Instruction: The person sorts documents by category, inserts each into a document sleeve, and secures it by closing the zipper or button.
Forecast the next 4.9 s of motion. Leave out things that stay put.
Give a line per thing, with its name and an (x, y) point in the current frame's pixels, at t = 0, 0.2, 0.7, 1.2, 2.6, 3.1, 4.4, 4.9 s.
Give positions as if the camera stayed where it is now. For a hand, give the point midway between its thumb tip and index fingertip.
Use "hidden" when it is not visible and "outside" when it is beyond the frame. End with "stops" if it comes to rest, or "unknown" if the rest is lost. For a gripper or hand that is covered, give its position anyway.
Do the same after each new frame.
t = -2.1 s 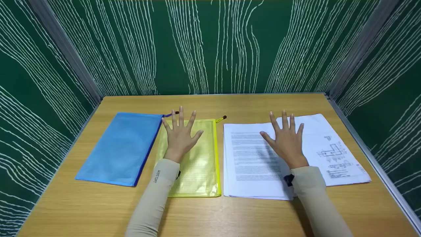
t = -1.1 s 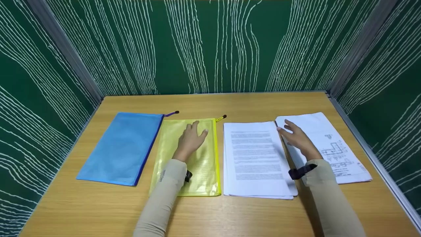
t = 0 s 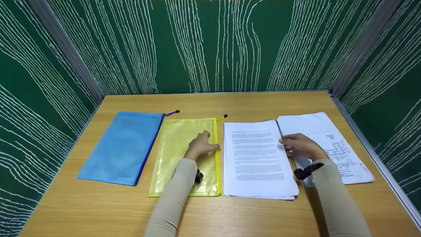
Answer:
stack of printed text pages: (255, 158) (255, 158) (255, 157) (255, 156) (256, 149) (256, 149) (251, 154) (249, 152)

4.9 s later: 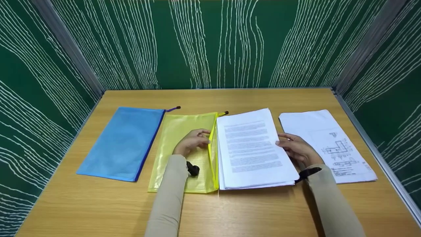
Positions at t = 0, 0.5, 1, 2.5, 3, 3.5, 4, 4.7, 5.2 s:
stack of printed text pages: (251, 149) (249, 149) (247, 149) (239, 146) (235, 146) (230, 146) (226, 146) (220, 146) (214, 145)
right hand: (284, 137) (283, 136) (281, 134) (274, 134) (271, 135) (266, 136) (262, 136) (255, 136) (249, 136)

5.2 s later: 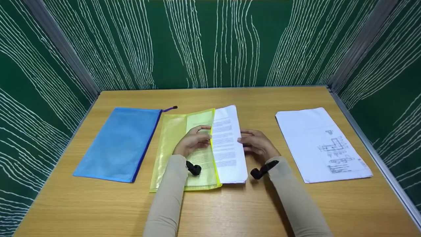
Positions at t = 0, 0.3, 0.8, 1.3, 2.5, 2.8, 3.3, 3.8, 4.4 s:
stack of printed text pages: (211, 145) (209, 145) (206, 145) (203, 146) (197, 148) (195, 147) (194, 148) (192, 148) (191, 150)
right hand: (246, 135) (244, 135) (240, 135) (239, 136) (232, 138) (231, 138) (230, 137) stops

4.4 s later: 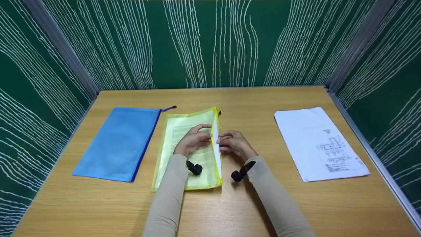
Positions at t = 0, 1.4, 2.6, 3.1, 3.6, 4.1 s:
left hand: (222, 130) (223, 132) (221, 125) (220, 119) (220, 124) unknown
right hand: (226, 138) (228, 138) (241, 122) (238, 116) (235, 112) (231, 110)

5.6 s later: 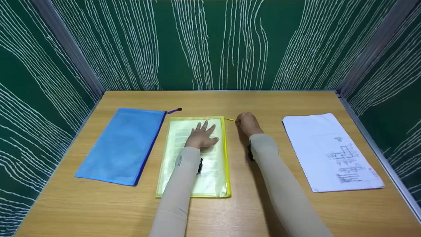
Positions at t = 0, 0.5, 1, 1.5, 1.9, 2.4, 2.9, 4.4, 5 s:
right hand: (245, 122) (247, 121) (245, 124) (245, 125) (244, 127) (243, 128) (245, 129) (247, 135) (248, 138)

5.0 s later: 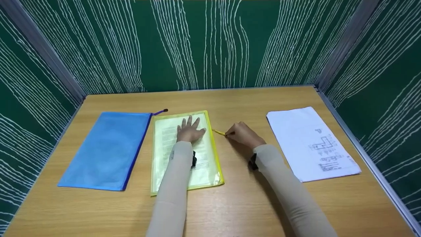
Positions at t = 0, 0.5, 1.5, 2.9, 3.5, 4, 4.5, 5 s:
right hand: (234, 135) (235, 137) (238, 142) (253, 158) (260, 163) (263, 166) (263, 170) (264, 166)

